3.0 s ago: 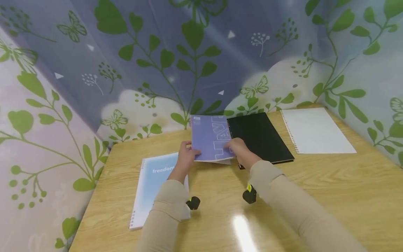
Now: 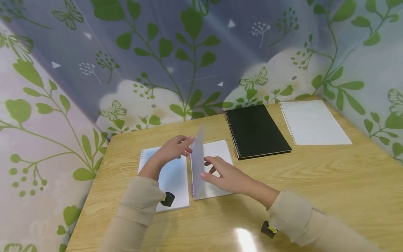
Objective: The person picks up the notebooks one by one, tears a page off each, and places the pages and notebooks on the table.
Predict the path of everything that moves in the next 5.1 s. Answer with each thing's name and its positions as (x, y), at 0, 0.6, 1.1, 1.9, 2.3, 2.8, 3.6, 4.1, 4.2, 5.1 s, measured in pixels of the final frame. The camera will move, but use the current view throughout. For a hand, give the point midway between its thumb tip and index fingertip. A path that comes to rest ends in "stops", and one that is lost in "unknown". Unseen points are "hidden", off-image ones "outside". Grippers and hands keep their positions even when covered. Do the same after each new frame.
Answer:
purple spiral notebook: (210, 169) (208, 168) (204, 167) (193, 172) (193, 172) (194, 172) (193, 172) (193, 172) (194, 172) hidden
smaller white notebook page: (217, 154) (217, 154) (217, 154) (217, 154) (217, 154) (217, 154) (210, 164) (212, 165) (212, 165) (209, 159)
left hand: (194, 140) (186, 144) (175, 149) (158, 164) (165, 167) (168, 167) (186, 156) stops
right hand: (203, 164) (187, 187) (183, 192) (218, 146) (220, 146) (220, 147) (219, 148) (217, 144) (220, 145) (224, 157)

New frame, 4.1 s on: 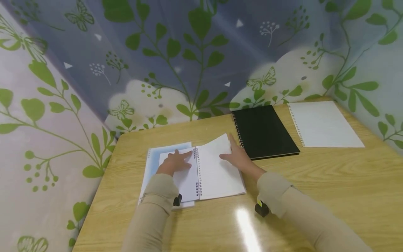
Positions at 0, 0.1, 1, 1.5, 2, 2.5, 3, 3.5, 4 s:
right hand: (223, 145) (226, 146) (230, 157) (230, 158) (230, 157) (235, 170) (238, 177) stops

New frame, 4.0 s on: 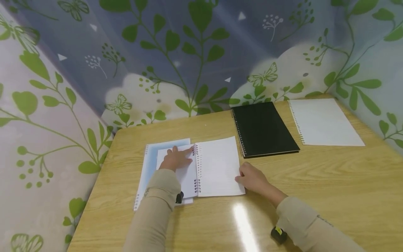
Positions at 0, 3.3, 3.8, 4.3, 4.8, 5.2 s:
purple spiral notebook: (198, 169) (197, 170) (197, 168) (199, 167) (211, 167) (214, 167)
smaller white notebook page: (220, 167) hidden (375, 178) stops
left hand: (192, 151) (158, 170) (157, 165) (163, 152) (185, 145) (206, 150)

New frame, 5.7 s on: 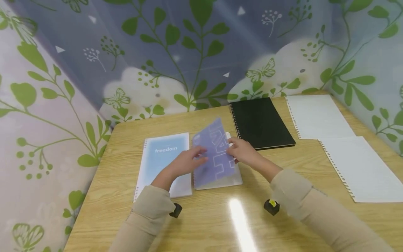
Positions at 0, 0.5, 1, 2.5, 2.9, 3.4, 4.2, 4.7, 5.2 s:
purple spiral notebook: (215, 160) (218, 161) (219, 162) (220, 153) stops
black spiral notebook: (261, 123) (261, 123) (261, 123) (260, 124) (260, 125) (260, 124) (274, 161) (271, 166) (271, 163)
left hand: (208, 153) (203, 161) (202, 167) (236, 132) (242, 138) (242, 138) (251, 186) (250, 178) (251, 178)
right hand: (225, 145) (232, 154) (228, 164) (283, 132) (282, 135) (281, 134) (301, 171) (299, 174) (300, 175)

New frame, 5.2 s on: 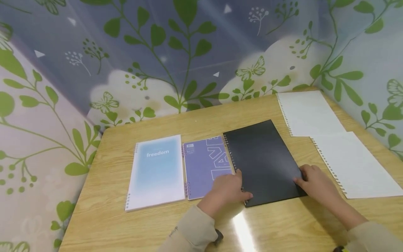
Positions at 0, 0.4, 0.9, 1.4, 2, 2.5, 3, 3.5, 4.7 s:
black spiral notebook: (263, 163) (265, 162) (254, 161) (253, 161) (246, 161) (234, 169) (234, 170) (234, 171) hidden
left hand: (244, 179) (239, 168) (222, 142) (216, 125) (207, 130) (187, 146) (180, 163) (181, 169) unknown
right hand: (292, 173) (292, 165) (263, 155) (238, 177) (226, 179) (273, 146) (271, 149) (271, 149) (273, 139)

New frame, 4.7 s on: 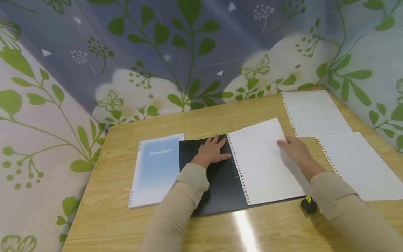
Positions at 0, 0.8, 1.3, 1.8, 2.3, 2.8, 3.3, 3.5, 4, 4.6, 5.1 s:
black spiral notebook: hidden hidden hidden (238, 169) hidden hidden hidden (237, 170) (238, 171) (230, 183) (230, 183)
larger white notebook page: (269, 162) (265, 162) (267, 162) (266, 163) (266, 166) (266, 165) (270, 166) (271, 165) (277, 159) (274, 156) (258, 159)
right hand: (276, 138) (278, 141) (279, 142) (287, 154) (296, 172) (298, 173) (300, 172) (299, 168) (301, 157) (293, 149) (283, 144)

